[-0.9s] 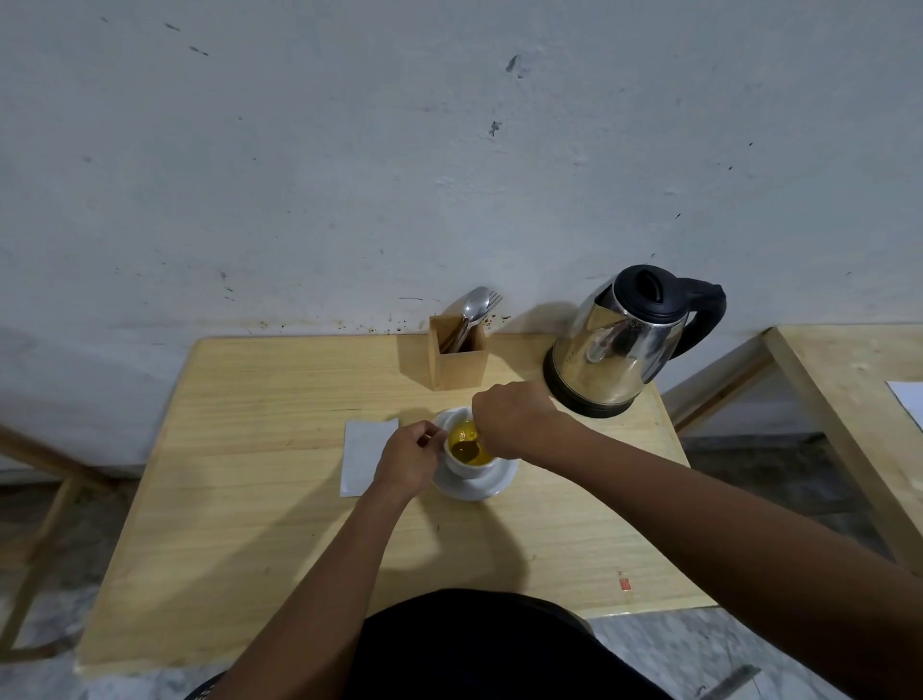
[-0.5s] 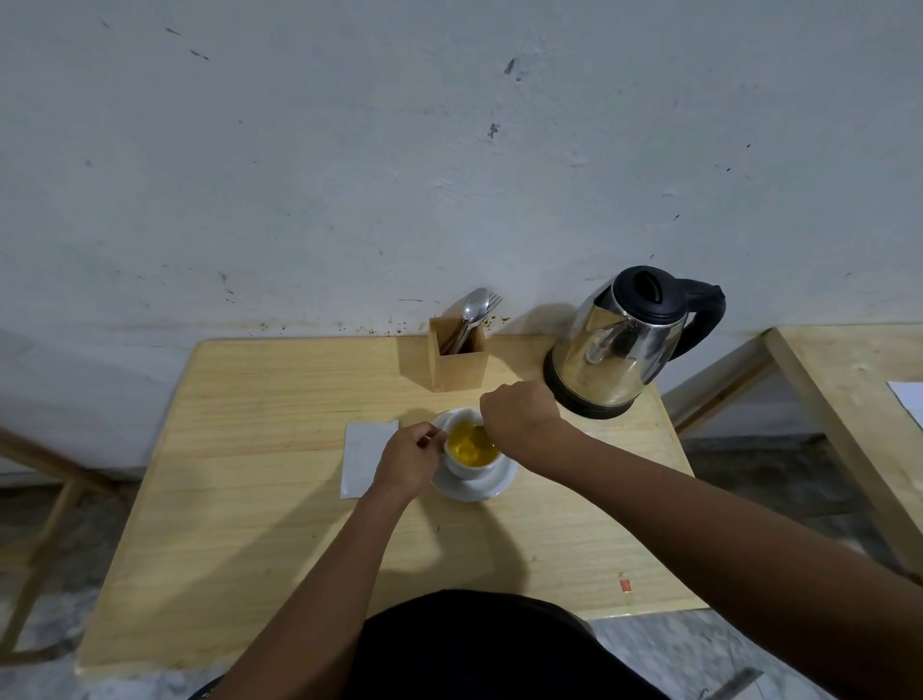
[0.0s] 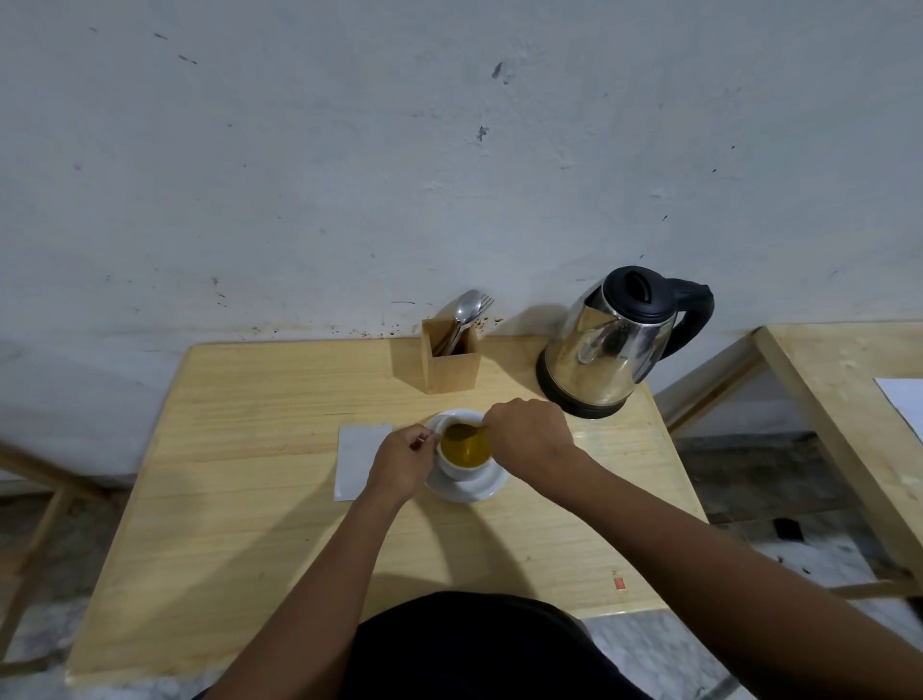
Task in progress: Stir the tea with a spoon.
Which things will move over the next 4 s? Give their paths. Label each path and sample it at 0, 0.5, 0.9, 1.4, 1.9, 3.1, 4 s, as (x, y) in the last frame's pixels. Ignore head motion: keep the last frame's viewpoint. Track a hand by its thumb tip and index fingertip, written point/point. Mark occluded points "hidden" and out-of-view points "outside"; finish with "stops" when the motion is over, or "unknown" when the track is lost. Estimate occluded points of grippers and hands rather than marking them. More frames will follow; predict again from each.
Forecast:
metal spoon: (476, 429) (503, 434) (505, 431) (501, 425) (499, 437) (539, 446) (533, 449)
right hand: (502, 421)/(502, 428) (530, 456)/(517, 437) (534, 461)/(524, 442) (531, 457)/(517, 445) (527, 471)/(516, 457) (555, 469)/(542, 473) (543, 462)/(538, 460)

